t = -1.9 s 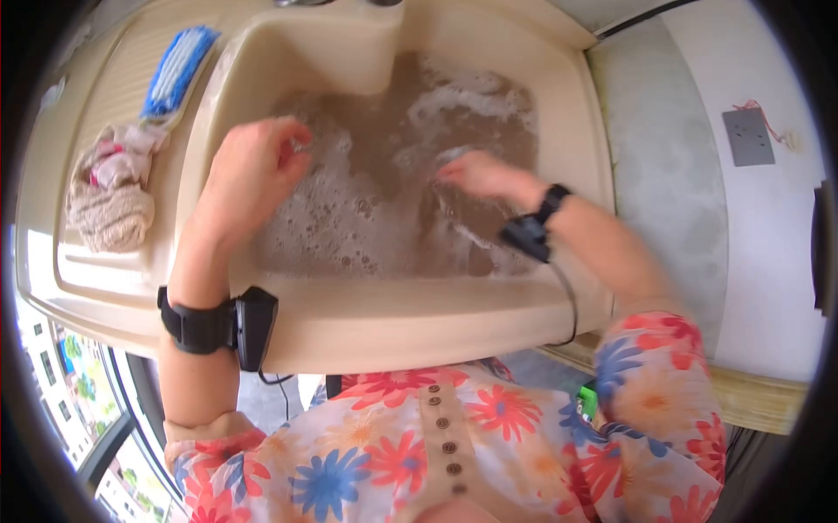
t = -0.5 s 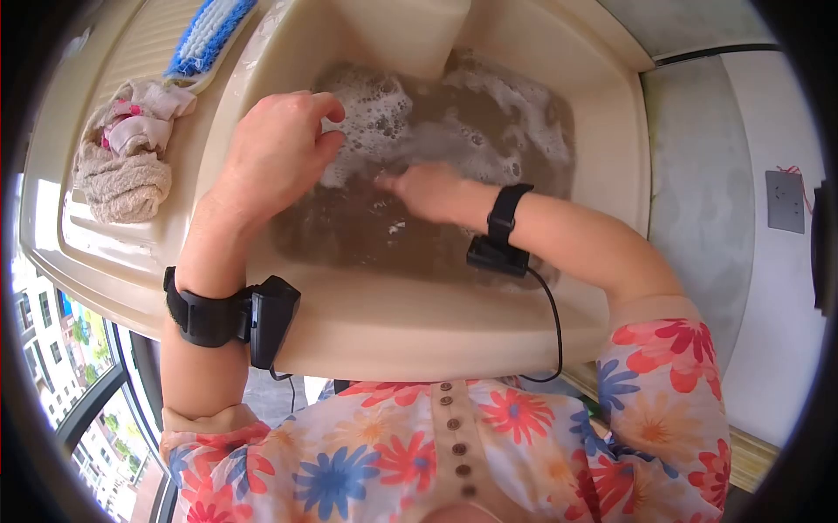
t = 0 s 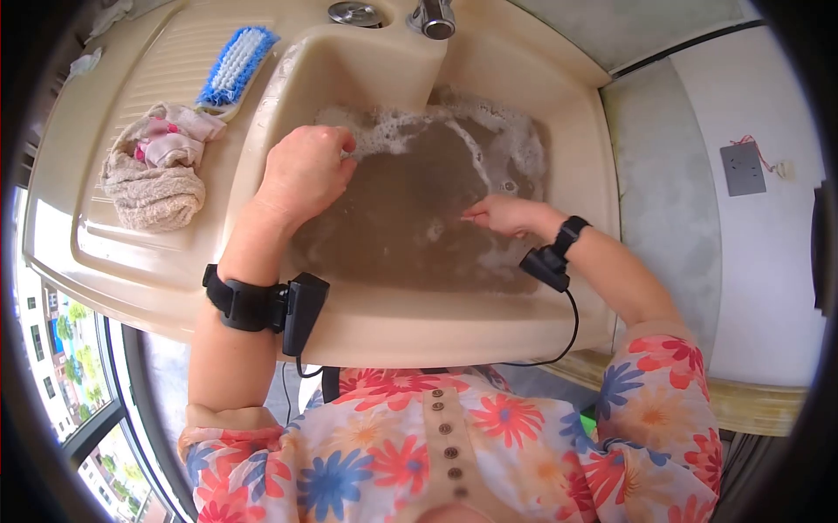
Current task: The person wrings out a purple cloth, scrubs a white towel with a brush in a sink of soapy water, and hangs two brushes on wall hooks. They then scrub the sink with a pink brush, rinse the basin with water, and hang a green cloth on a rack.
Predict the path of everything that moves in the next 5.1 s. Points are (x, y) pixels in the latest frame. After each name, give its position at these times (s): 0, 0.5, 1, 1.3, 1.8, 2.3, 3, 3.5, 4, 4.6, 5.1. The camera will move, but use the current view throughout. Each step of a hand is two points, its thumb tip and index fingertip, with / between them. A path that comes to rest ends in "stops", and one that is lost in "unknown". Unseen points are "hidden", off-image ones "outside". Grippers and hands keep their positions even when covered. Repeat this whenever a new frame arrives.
pink long-handled brush with yellow bristles: hidden (499, 183) (548, 166) (520, 189) (514, 235) (593, 219) (606, 170) (628, 204) (639, 221) (648, 237) (648, 231)
blue and white scrub brush: (237, 67) (237, 67) (237, 67) (237, 67) (239, 58) (268, 41) (493, 201) (536, 211) (570, 223) (589, 238) (586, 235)
left hand: (345, 162)/(343, 147) (354, 172)/(354, 159) (359, 175)/(361, 160) (364, 174)/(365, 161) (241, 82)/(222, 49) (256, 72)/(247, 40) (458, 230)/(460, 167) (446, 169)/(447, 169) (493, 185)/(492, 178) (572, 230)/(570, 223) (550, 243)/(544, 238)
right hand: (481, 222)/(468, 219) (529, 200)/(514, 191) (575, 199)/(551, 200) (553, 215)/(531, 225) (538, 264)/(520, 264) (579, 257)/(574, 256) (564, 197)/(538, 203) (602, 215)/(584, 225) unknown

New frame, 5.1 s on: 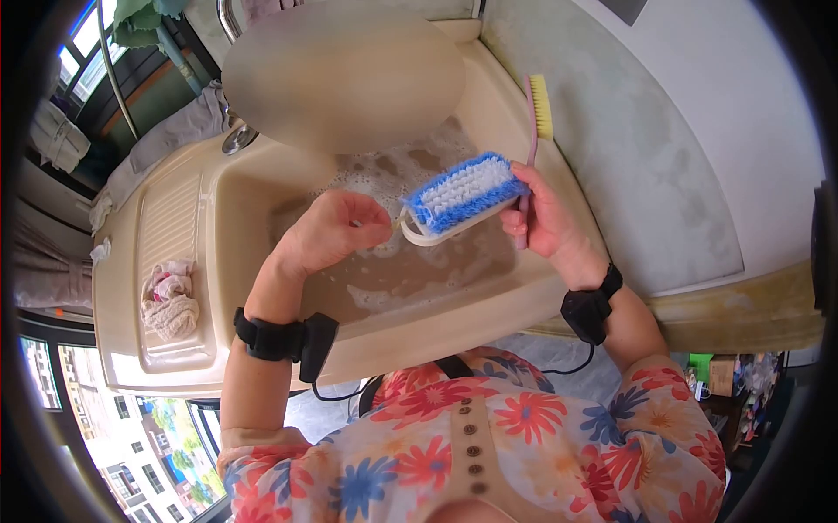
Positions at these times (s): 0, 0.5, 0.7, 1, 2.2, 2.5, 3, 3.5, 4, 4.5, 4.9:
pink long-handled brush with yellow bristles: (536, 146) (531, 149) (532, 152) (529, 156) (504, 201) (528, 194) (526, 194) (529, 194) (497, 220) (459, 206) (430, 196)
blue and white scrub brush: (462, 197) (461, 191) (464, 186) (460, 181) (441, 118) (538, 69) outside (582, 37) stops
left hand: (386, 235)/(384, 233) (357, 230)/(363, 221) (354, 229)/(364, 217) (347, 204)/(353, 198) (484, 34)/(489, 41) outside outside outside (403, 250)/(421, 227) (299, 238)/(304, 227) (313, 242)/(317, 230)
right hand: (515, 165)/(507, 179) (513, 166)/(506, 177) (515, 162)/(508, 173) (515, 161)/(506, 169) (514, 243)/(510, 236) (530, 246)/(526, 237) (534, 247)/(530, 234) (538, 248)/(533, 234) (517, 256)/(506, 247) (470, 190)/(471, 187) (397, 262)/(406, 261)

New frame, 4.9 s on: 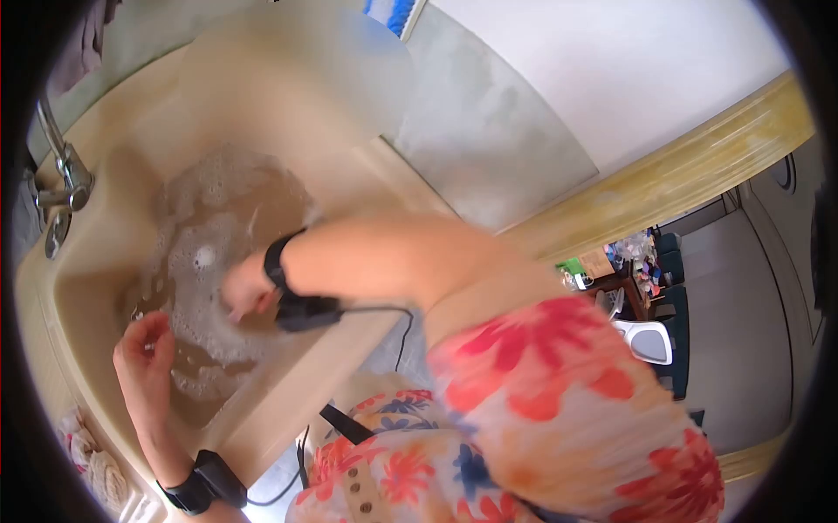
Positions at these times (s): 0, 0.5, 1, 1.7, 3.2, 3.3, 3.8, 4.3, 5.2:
pink long-handled brush with yellow bristles: (255, 227) (223, 226) (293, 234) (152, 275) outside outside outside outside outside
left hand: (164, 336)/(161, 319) (157, 351)/(152, 333) (147, 352)/(143, 334) (180, 358)/(162, 333) (186, 370)/(176, 341) (188, 366)/(176, 338) (189, 372)/(177, 346) (183, 365)/(172, 340) (165, 363)/(155, 337)
right hand: (251, 311)/(258, 306) (245, 234)/(243, 235) (299, 223)/(285, 224) (206, 178)/(202, 177) outside outside outside outside outside

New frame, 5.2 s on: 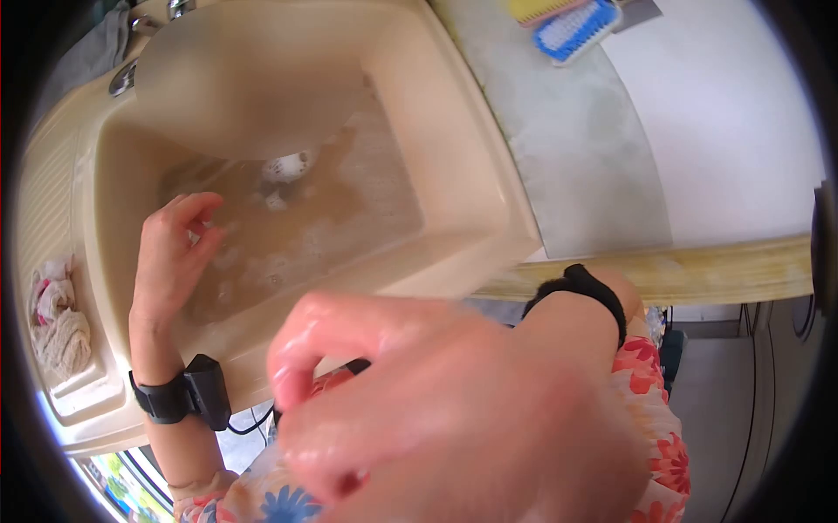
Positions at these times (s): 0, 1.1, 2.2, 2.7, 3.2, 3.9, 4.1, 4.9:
white towel with pink trim: (59, 320) (59, 320) (63, 305) (78, 164) hidden (76, 367) (162, 288) (146, 220)
left hand: (216, 233)/(216, 203) (173, 227)/(169, 200) (71, 337)/(47, 292) (105, 176)/(94, 149) unknown
right hand: (336, 472)/(300, 466) (307, 205)/(291, 193) (305, 207)/(299, 195) (295, 233)/(289, 225) (273, 242)/(270, 235) (222, 308)/(202, 279) (202, 317)/(143, 289) outside

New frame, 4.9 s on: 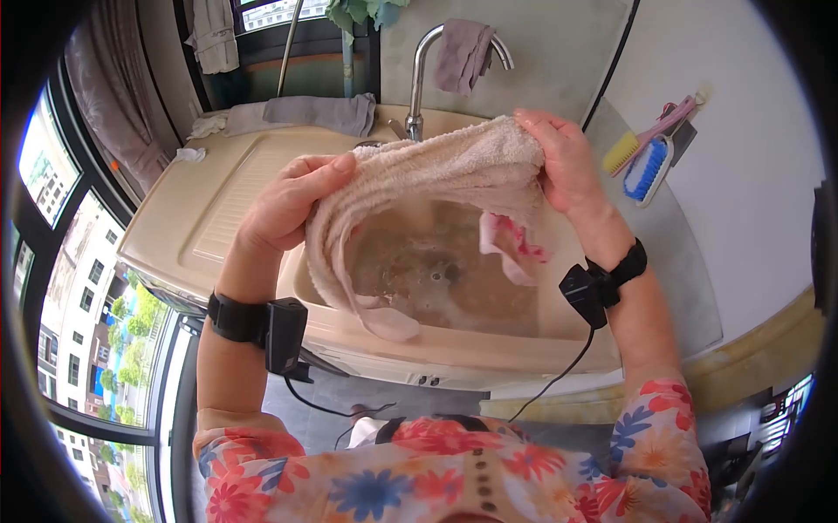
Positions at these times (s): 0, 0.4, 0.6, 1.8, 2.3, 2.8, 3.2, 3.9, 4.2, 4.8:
white towel with pink trim: (426, 170) (223, 212) (159, 215) (205, 159) (223, 122) (203, 228) (215, 191) (238, 167) (276, 178) (440, 138)
left hand: (349, 160)/(376, 186) (236, 215)/(298, 205) (158, 237)/(215, 178) (127, 105)/(143, 101) (143, 68)/(151, 67) (166, 311)/(169, 299) (155, 197)/(157, 185) (187, 175)/(197, 174) (228, 162)/(238, 165) (387, 157)/(393, 161)
right hand: (520, 106)/(502, 118) (280, 119)/(280, 128) (231, 207)/(236, 217) (286, 51)/(290, 63) outside/(293, 3) (306, 280)/(312, 278) (296, 140)/(304, 140) (308, 160)/(308, 160) (355, 167)/(352, 175) (505, 129)/(494, 129)

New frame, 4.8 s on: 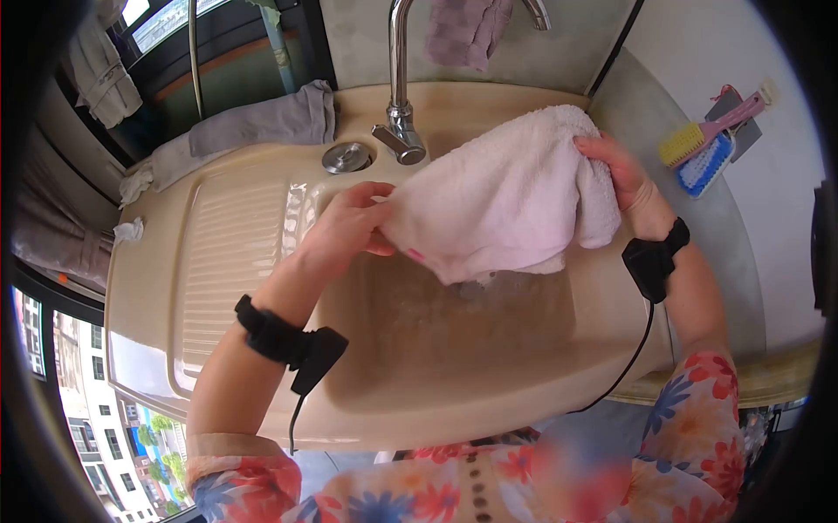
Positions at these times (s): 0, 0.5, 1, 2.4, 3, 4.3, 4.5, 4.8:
white towel with pink trim: (504, 196) (497, 96) (340, 112) (408, 108) (431, 138) stops
left hand: (391, 205)/(396, 198) (340, 193)/(343, 191) (311, 211)/(317, 211) (345, 153)/(358, 135) (329, 214)/(341, 186) (386, 302)/(389, 286) stops
right hand: (579, 145)/(551, 136) (527, 62)/(509, 61) (379, 60)/(362, 83) (472, 112)/(477, 101) (524, 238)/(530, 218) (500, 312)/(501, 319) (516, 295)/(518, 299) (487, 335)/(489, 337)

